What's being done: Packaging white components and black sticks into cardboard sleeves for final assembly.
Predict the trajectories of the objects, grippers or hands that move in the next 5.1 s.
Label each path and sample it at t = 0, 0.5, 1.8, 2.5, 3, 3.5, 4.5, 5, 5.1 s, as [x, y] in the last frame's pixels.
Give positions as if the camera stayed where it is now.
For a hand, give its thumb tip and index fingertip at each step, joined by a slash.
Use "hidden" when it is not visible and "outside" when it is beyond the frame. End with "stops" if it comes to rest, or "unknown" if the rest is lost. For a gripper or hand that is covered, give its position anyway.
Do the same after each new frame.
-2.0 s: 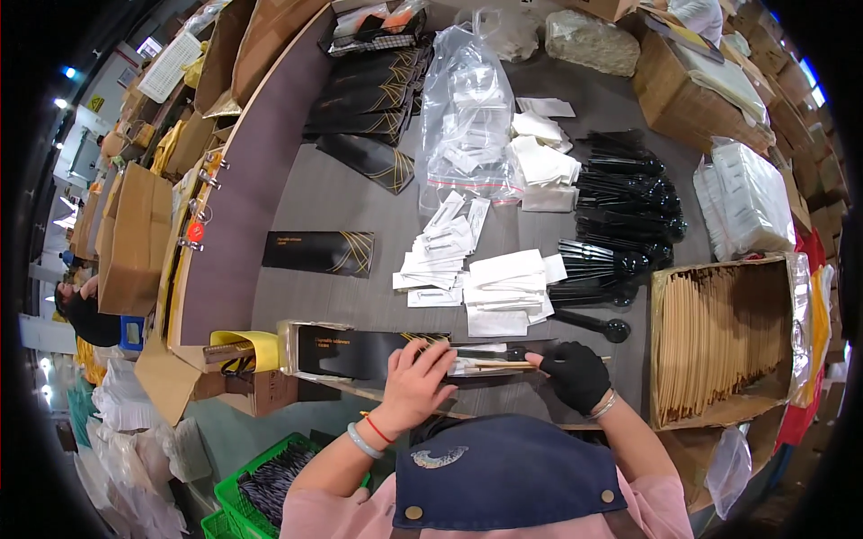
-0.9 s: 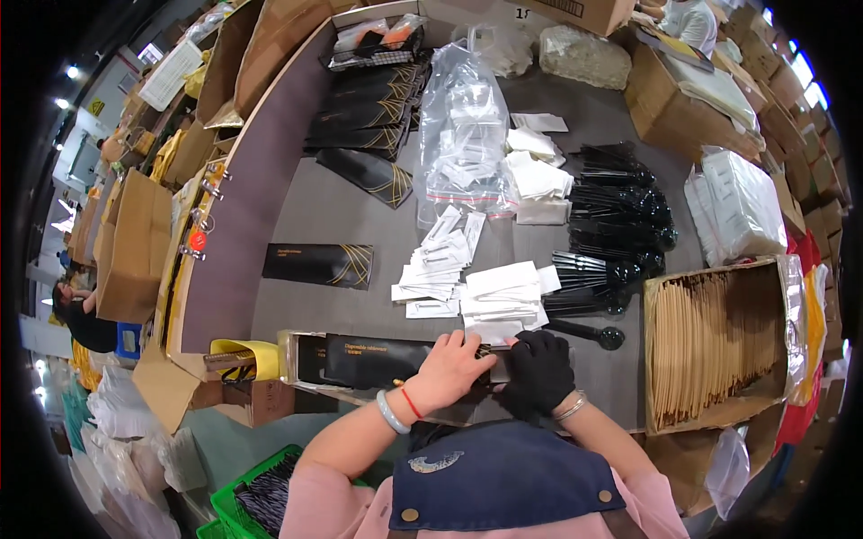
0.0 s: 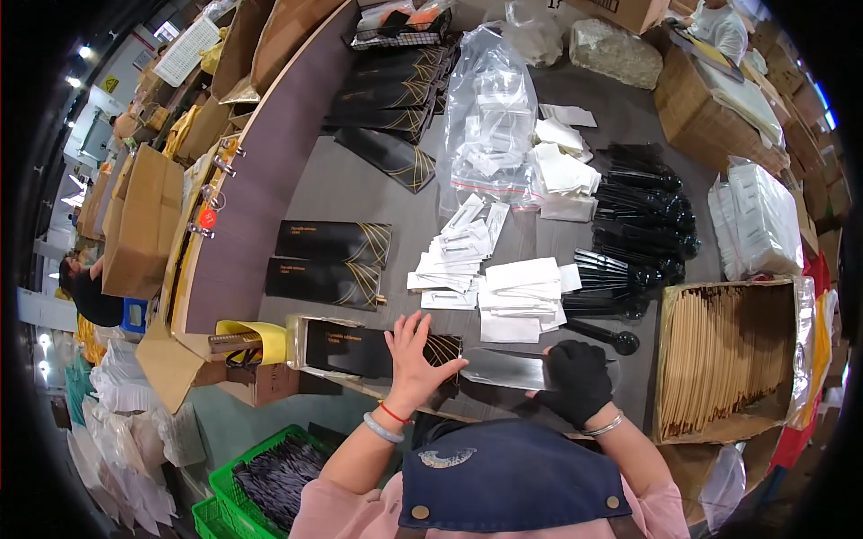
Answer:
curved metal loading guide: [510, 369] [519, 371] [519, 371] [519, 371] [519, 371] [531, 347] [504, 365] stops
black and gold sleeve: [380, 354] [389, 355] [389, 355] [388, 355] [413, 356] [372, 314] [330, 252] stops
pair of wooden chopsticks: hidden hidden [617, 320] [516, 358] [515, 365] hidden hidden hidden hidden
white napkin and sachet: [510, 327] [510, 327] [522, 347] [491, 367] hidden hidden hidden hidden hidden
white napkin and sachet: hidden hidden hidden hidden hidden hidden hidden [454, 263] [488, 277]
black plastic spoon: [604, 336] [604, 336] [599, 340] [528, 353] hidden hidden hidden hidden hidden
left hand: [462, 365]/[428, 320] [445, 310]/[442, 297] [505, 359]/[510, 336] [454, 395]/[464, 361] [478, 383]/[490, 340] [434, 342]/[451, 328] [449, 274]/[441, 248] [469, 272]/[463, 266] [494, 281]/[488, 271]
right hand: [529, 394]/[544, 354] [666, 352]/[678, 343] [612, 362]/[629, 347] [548, 381]/[550, 354] [537, 369]/[539, 363] [551, 383]/[567, 345] [560, 357]/[578, 328] [702, 387]/[707, 382] [703, 388]/[708, 379]

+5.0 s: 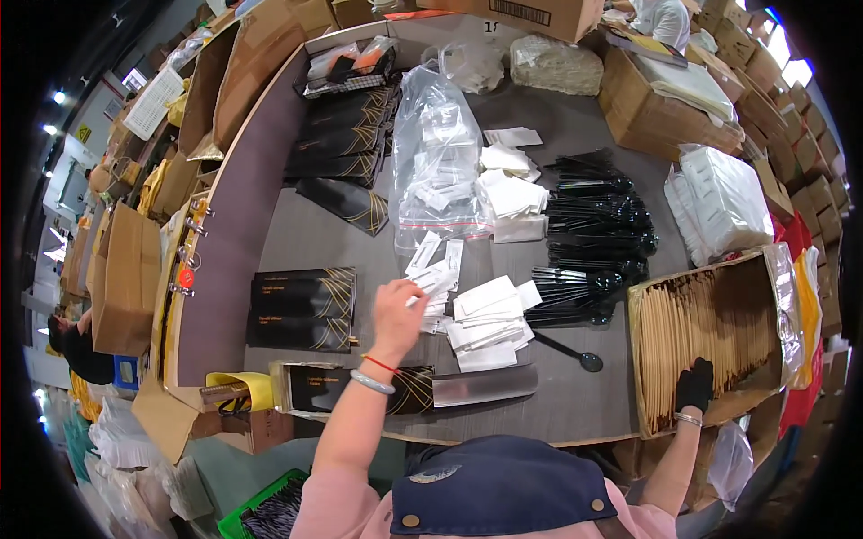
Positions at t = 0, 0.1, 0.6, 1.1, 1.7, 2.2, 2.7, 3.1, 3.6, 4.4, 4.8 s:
curved metal loading guide: [480, 387] [480, 387] [480, 387] [480, 387] [486, 384] [492, 382] [506, 365] [498, 372] [465, 388] [481, 388] [481, 388]
black and gold sleeve: [353, 388] [353, 388] [353, 388] [353, 388] [377, 391] [382, 389] [333, 291] [299, 311] stops
pair of wooden chopsticks: hidden hidden [589, 323] [592, 347] [474, 388] hidden hidden hidden hidden hidden hidden
white napkin and sachet: [417, 296] [451, 305] [486, 303] [485, 388] hidden hidden hidden hidden hidden hidden hidden
black plastic spoon: [570, 352] [570, 352] [563, 348] [536, 373] [470, 375] hidden hidden hidden hidden hidden hidden
left hand: [432, 304]/[426, 298] [457, 309]/[450, 299] [477, 329]/[465, 315] [461, 427]/[469, 399] [457, 408]/[455, 367] [460, 400]/[483, 375] [350, 300]/[345, 286] [430, 379]/[403, 345] [438, 388]/[403, 349] [470, 317]/[461, 302] [473, 320]/[463, 300]
right hand: [688, 374]/[693, 367] [689, 374]/[693, 364] [588, 368]/[604, 349] [575, 382]/[576, 377] [492, 392]/[486, 386] [490, 402]/[500, 369] [538, 391]/[553, 354] [528, 398]/[541, 360] [482, 411]/[485, 372] [688, 379]/[695, 369] [678, 357]/[687, 344]

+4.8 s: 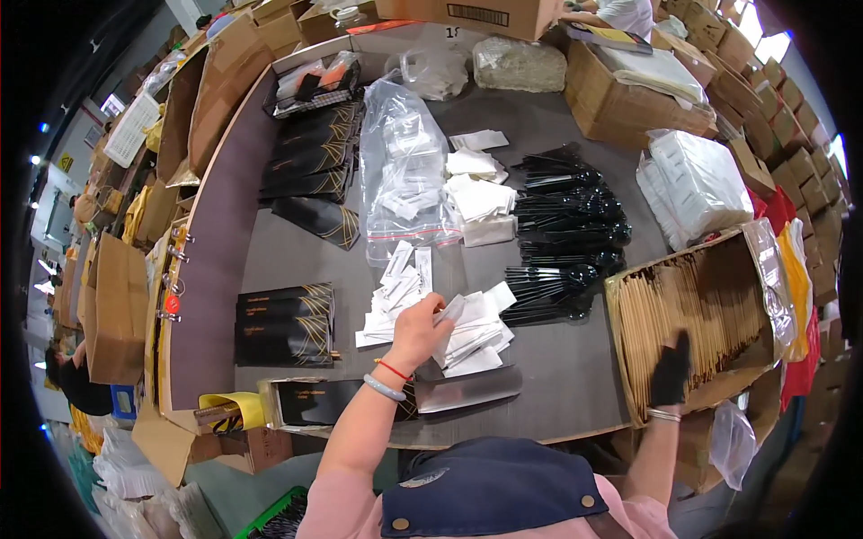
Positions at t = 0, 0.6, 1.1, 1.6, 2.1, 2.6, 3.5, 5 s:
curved metal loading guide: [465, 391] [465, 391] [465, 391] [468, 389] [470, 386] [478, 374] [479, 395] [479, 395]
black and gold sleeve: [337, 402] [337, 402] [343, 401] [359, 399] [366, 397] [281, 344] stops
pair of wooden chopsticks: [670, 323] [542, 323] [511, 355] [453, 392] hidden hidden hidden hidden
white napkin and sachet: [452, 313] [467, 391] [459, 395] hidden hidden hidden hidden hidden
black plastic spoon: hidden [551, 313] [476, 380] [449, 384] hidden hidden hidden hidden
left hand: [451, 326]/[439, 307] [448, 421]/[453, 403] [435, 423]/[439, 391] [440, 414]/[433, 376] [447, 399]/[465, 373] [406, 385]/[383, 354] [397, 316]/[385, 301] [447, 333]/[441, 314]
right hand: [661, 344]/[670, 329] [566, 334]/[568, 329] [527, 371]/[524, 357] [469, 395]/[462, 389] [471, 403]/[478, 374] [509, 398]/[518, 362] [529, 369]/[541, 340] [561, 340]/[570, 328]

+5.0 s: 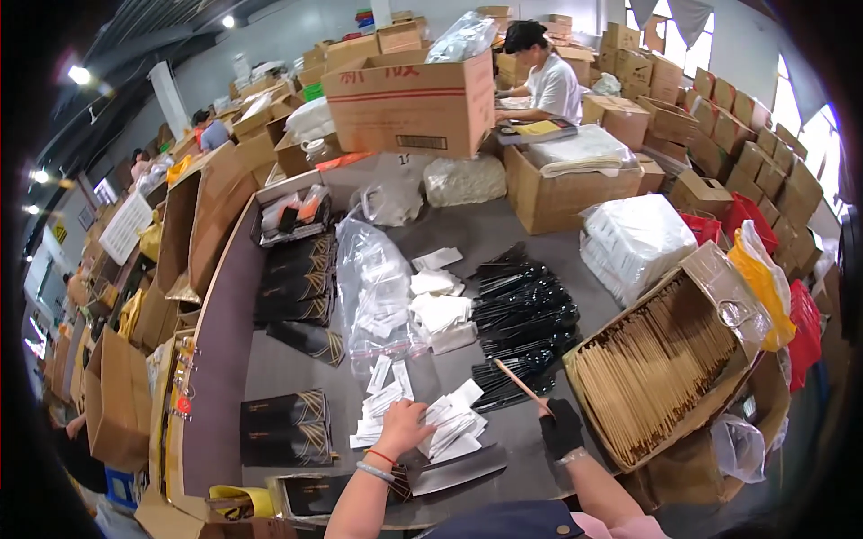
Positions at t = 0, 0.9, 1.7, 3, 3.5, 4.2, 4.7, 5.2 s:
curved metal loading guide: [458, 470] [458, 470] [458, 470] [457, 457] [436, 471] hidden hidden [462, 464]
black and gold sleeve: [330, 493] [330, 493] [345, 491] [284, 422] stops
pair of wooden chopsticks: [522, 385] [509, 382] [452, 463] hidden hidden hidden hidden hidden
white napkin and sachet: [436, 412] [455, 471] [438, 479] hidden hidden hidden hidden hidden
black plastic spoon: hidden [518, 399] [455, 456] hidden hidden hidden hidden hidden
left hand: [431, 427]/[423, 411] [439, 485]/[438, 470] [420, 505]/[411, 477] [399, 474]/[376, 453] [421, 476]/[381, 447] [377, 399]/[369, 392] [374, 407]/[369, 402] [393, 412]/[385, 406]
right hand: [536, 414]/[542, 402] [551, 400]/[554, 396] [494, 459]/[487, 448] [493, 473]/[496, 440] [452, 489]/[457, 457] [508, 466]/[515, 446] stops

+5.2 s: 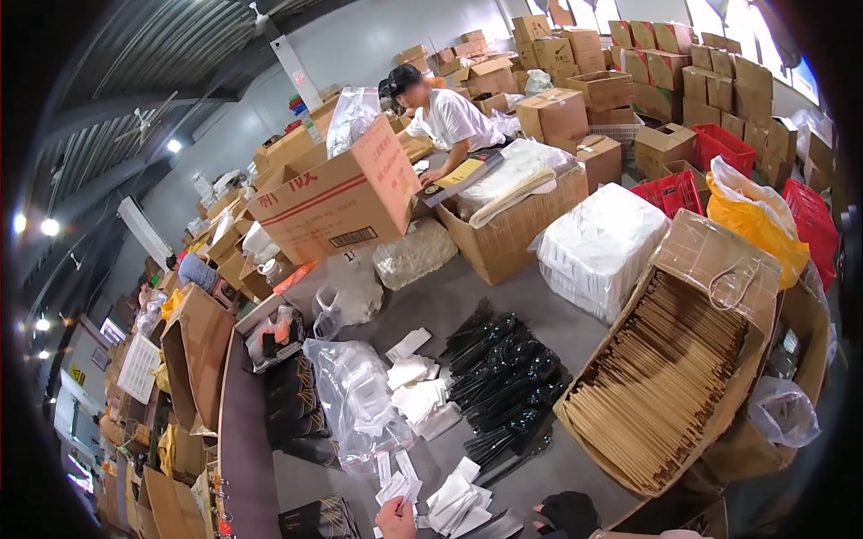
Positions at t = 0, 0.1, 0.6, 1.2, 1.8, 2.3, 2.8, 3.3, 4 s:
pair of wooden chopsticks: hidden hidden hidden hidden hidden hidden [658, 380] [562, 435] [515, 448]
white paper sachet: [409, 499] [409, 500] [415, 500] [417, 501] [433, 497] [444, 497] [411, 530] [443, 500] [453, 505]
left hand: [406, 503]/[399, 498] [408, 505]/[401, 501] [413, 508]/[407, 504] [419, 508]/[412, 503] [429, 505]/[425, 501] [444, 504]/[439, 498] [410, 537]/[404, 533] [438, 511]/[431, 507] [453, 522]/[446, 517]
right hand: [541, 519]/[539, 506] [541, 519]/[537, 508] [546, 518]/[540, 510] [539, 525]/[538, 512] [546, 522]/[549, 507] [646, 431]/[655, 417] [665, 405]/[670, 398] [565, 470]/[563, 471] [555, 455]/[558, 447]

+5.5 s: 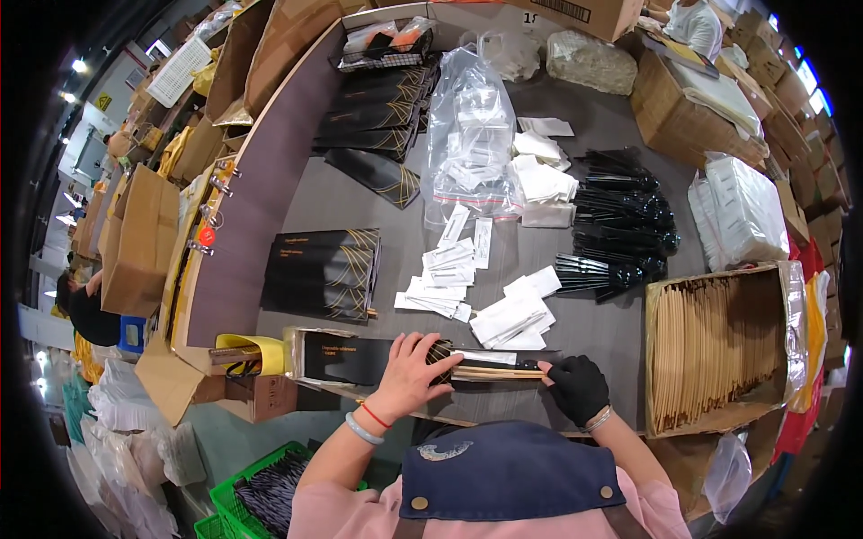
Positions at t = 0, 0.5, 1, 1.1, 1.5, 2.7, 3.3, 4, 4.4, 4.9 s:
curved metal loading guide: [502, 365] [502, 365] [502, 365] [502, 365] [502, 365] [520, 355] [473, 370] [499, 373] stops
black and gold sleeve: [378, 360] [393, 360] [393, 362] [394, 362] [398, 363] [317, 283] stops
black and gold sleeve: hidden hidden hidden hidden hidden [393, 365] [369, 359] [351, 356] [351, 356] hidden
white napkin and sachet: hidden hidden hidden hidden hidden hidden hidden [451, 266] [492, 293] [493, 291]
black plastic spoon: [515, 364] [494, 363] [527, 361] [527, 362] [499, 362] hidden hidden hidden hidden hidden
left hand: [446, 390]/[460, 358] [467, 392]/[479, 354] [468, 391]/[475, 348] [468, 391]/[473, 347] [474, 392]/[482, 350] [424, 338]/[416, 323] [451, 363]/[419, 324] [461, 285]/[456, 275] [482, 310]/[487, 283] [474, 303]/[479, 273]
right hand: [547, 383]/[542, 367] [527, 377]/[527, 366] [560, 372]/[555, 364] [560, 373]/[555, 363] [530, 380]/[534, 365] [543, 387]/[561, 350] [486, 394]/[493, 355] [690, 378]/[699, 378] [694, 383]/[697, 383] [601, 286]/[605, 275]

